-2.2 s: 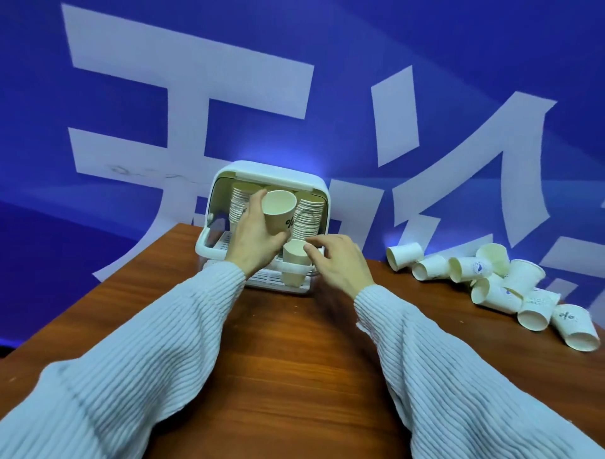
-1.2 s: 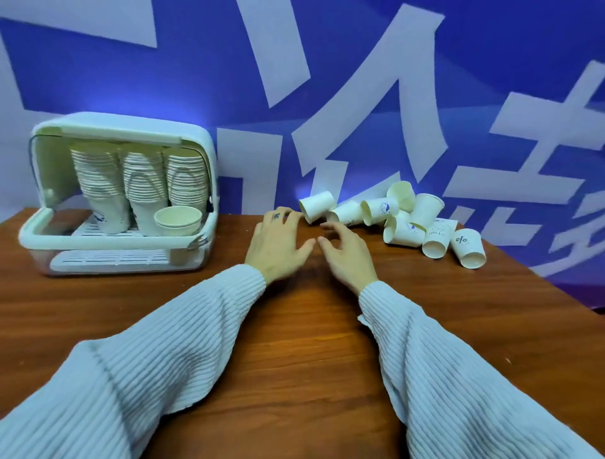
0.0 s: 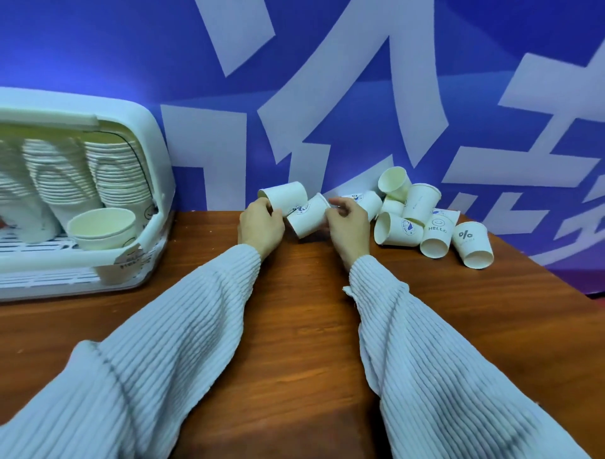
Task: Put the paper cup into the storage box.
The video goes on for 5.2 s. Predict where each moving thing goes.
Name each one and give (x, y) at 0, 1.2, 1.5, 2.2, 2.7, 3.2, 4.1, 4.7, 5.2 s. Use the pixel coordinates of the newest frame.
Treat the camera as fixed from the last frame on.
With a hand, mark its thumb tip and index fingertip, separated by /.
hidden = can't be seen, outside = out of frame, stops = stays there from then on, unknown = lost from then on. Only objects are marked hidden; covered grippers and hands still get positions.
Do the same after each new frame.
white paper cup: (284, 198) (47, 142) (126, 220) (106, 215) (106, 215) (106, 215) hidden hidden hidden
white paper cup with blue logo: (308, 216) (74, 230) hidden hidden hidden hidden hidden hidden hidden
white paper cup with blue logo: (365, 204) (365, 204) (365, 204) (365, 204) (365, 204) (365, 204) (47, 166) outside (80, 177)
white paper cup with blue logo: (398, 231) (398, 231) (398, 231) (398, 231) (398, 231) (391, 233) (123, 175) (71, 183) hidden
left hand: (276, 211)/(276, 210) outside (91, 233)/(103, 231) (365, 261)/(346, 247) (382, 250)/(374, 234) (379, 227)/(372, 222) outside outside (39, 196)/(66, 171)
right hand: (329, 212)/(326, 200) (78, 230)/(93, 209) (131, 217)/(142, 199) (401, 256)/(405, 237) (393, 249)/(381, 229) (385, 249)/(394, 230) (167, 157)/(158, 148) (100, 161)/(86, 154) (114, 198)/(114, 184)

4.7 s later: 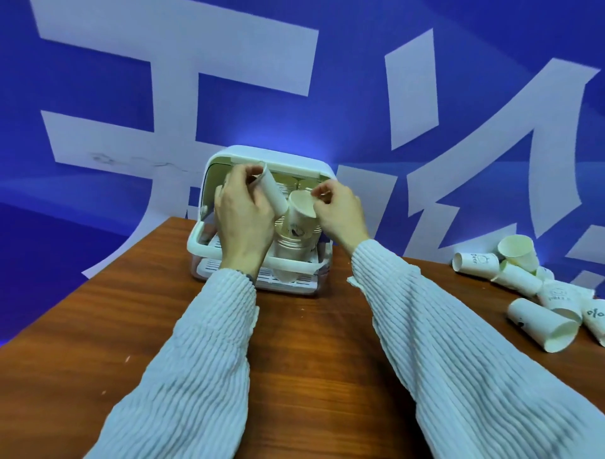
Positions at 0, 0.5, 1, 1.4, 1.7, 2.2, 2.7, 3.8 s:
white paper cup with blue logo: (271, 191) (304, 210) (292, 232) (292, 232) (292, 232) hidden hidden hidden
white paper cup with round blue logo: (542, 325) (542, 325) (542, 325) (542, 325) (531, 317) (489, 324) (500, 333) (310, 239)
white HELLO paper cup: (560, 301) (560, 301) (560, 301) (560, 301) (560, 301) (560, 301) (555, 292) (378, 238)
left hand: (257, 184)/(260, 170) (294, 220)/(313, 206) (367, 251)/(359, 246) (511, 317)/(505, 298) (550, 360)/(529, 327) (517, 348)/(505, 301) (537, 351)/(514, 301) (332, 241)/(294, 213)
right hand: (320, 201)/(311, 196) (323, 227)/(320, 218) (398, 251)/(395, 240) (514, 307)/(506, 293) (548, 326)/(578, 335) (551, 301)/(547, 305) (540, 298)/(561, 284) (373, 240)/(405, 209)

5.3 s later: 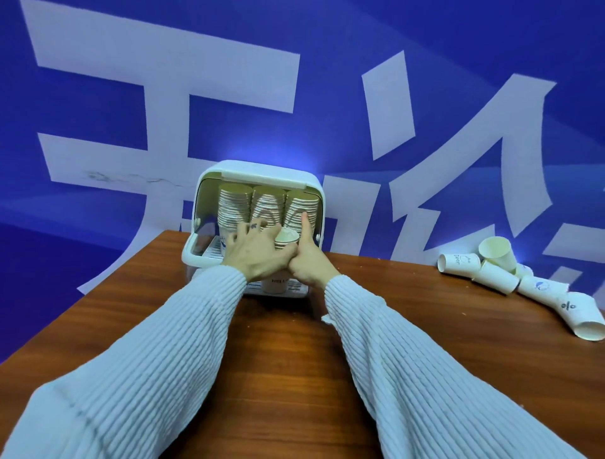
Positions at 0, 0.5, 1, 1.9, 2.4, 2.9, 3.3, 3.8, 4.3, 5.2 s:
white paper cup with percent sign: (581, 315) (581, 315) (581, 315) (583, 306) (571, 305) (569, 311) (557, 324) (491, 290) (397, 243) (253, 206)
white paper cup: (496, 277) (496, 277) (496, 277) (496, 277) (501, 276) (515, 290) (513, 308) (461, 281) (357, 225) (226, 200)
left hand: (295, 247)/(281, 230) (340, 255)/(331, 223) (484, 307)/(475, 278) (526, 300)/(511, 281) (513, 289)/(493, 268) (508, 286)/(512, 283) (506, 296)/(514, 291) (453, 267)/(459, 262) (346, 215)/(350, 207) (215, 195)/(213, 178)

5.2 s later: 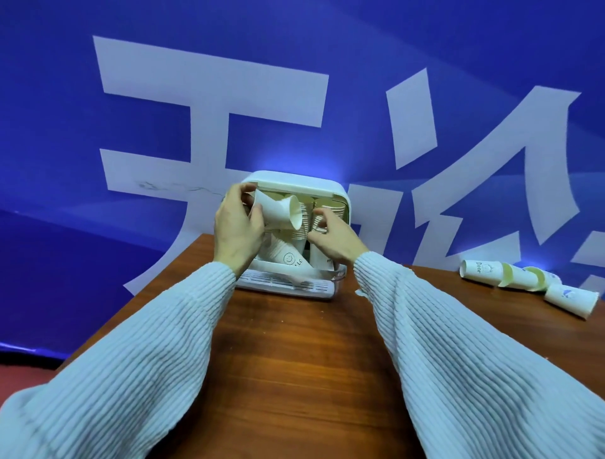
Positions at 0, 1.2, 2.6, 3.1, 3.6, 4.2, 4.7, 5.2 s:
white paper cup with percent sign: (285, 213) (308, 259) (292, 222) (302, 237) hidden hidden hidden hidden
white paper cup: (265, 208) (232, 227) (259, 219) (272, 203) (306, 215) (300, 231) stops
short stack of paper cups: (287, 259) (282, 255) (294, 255) (298, 259) (299, 253) stops
left hand: (256, 203)/(255, 189) (217, 219)/(215, 204) (244, 212)/(245, 199) (256, 193)/(258, 182) (300, 207)/(306, 198) (394, 252)/(386, 248) (496, 296)/(487, 286) (499, 293)/(491, 257)
right hand: (306, 237)/(315, 210) (282, 250)/(272, 248) (297, 214)/(291, 209) (298, 253)/(305, 243) (327, 225)/(327, 213) (396, 254)/(395, 242) (528, 295)/(524, 285) (568, 304)/(599, 286)

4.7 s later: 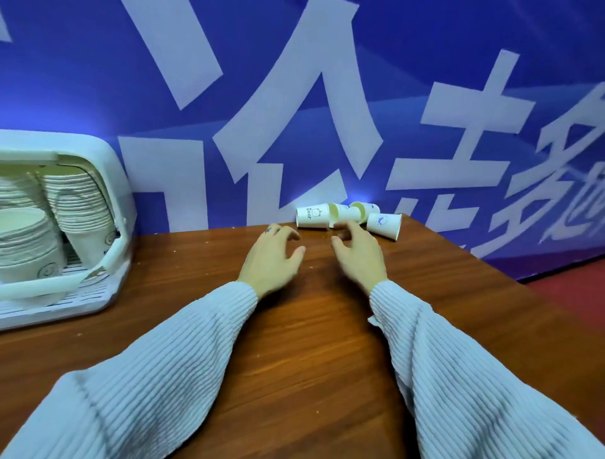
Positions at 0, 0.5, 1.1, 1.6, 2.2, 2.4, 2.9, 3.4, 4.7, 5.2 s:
white paper cup with bear drawing: (313, 216) (316, 215) (317, 221) (289, 251) (161, 228) (26, 205) outside outside hidden hidden
white paper cup with round blue logo: (384, 225) (383, 224) (376, 228) (356, 248) (227, 237) (119, 197) outside hidden hidden hidden
left hand: (304, 246)/(299, 237) (326, 236)/(315, 202) (318, 234)/(311, 213) (296, 267)/(280, 234) (172, 253)/(132, 198) (41, 224)/outside outside outside (345, 237)/(331, 227) (353, 228)/(347, 219)
right hand: (335, 236)/(334, 227) (381, 231)/(401, 209) (374, 243)/(386, 220) (375, 258)/(371, 244) (242, 228)/(242, 217) (144, 201)/(144, 164) outside (23, 201)/(16, 176) (369, 234)/(367, 220) (366, 229)/(359, 229)

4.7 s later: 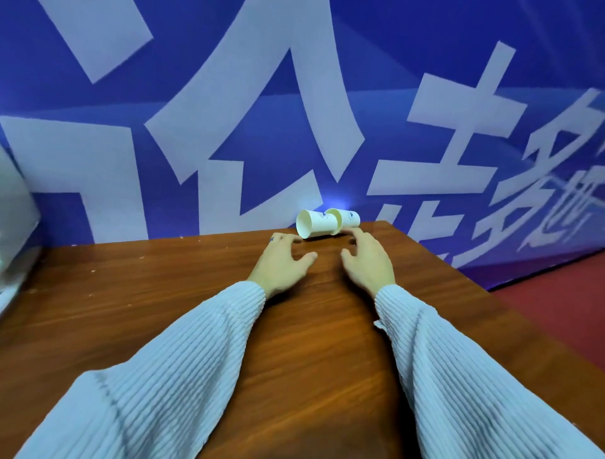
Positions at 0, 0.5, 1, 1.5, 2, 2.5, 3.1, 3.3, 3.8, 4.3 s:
white paper cup with blue print: (316, 223) (316, 223) (301, 223) (272, 213) (88, 213) outside outside outside outside outside
white paper cup with blue print: (343, 220) (343, 220) (330, 221) (319, 219) (178, 235) outside outside outside outside outside
left hand: (316, 254)/(301, 239) (327, 241)/(321, 229) (300, 231)/(298, 227) (262, 218)/(266, 210) (9, 202)/(40, 199) unknown
right hand: (345, 249)/(344, 232) (343, 240)/(335, 239) (343, 235)/(335, 198) (316, 228)/(327, 211) (156, 232)/(182, 190) outside outside outside outside outside

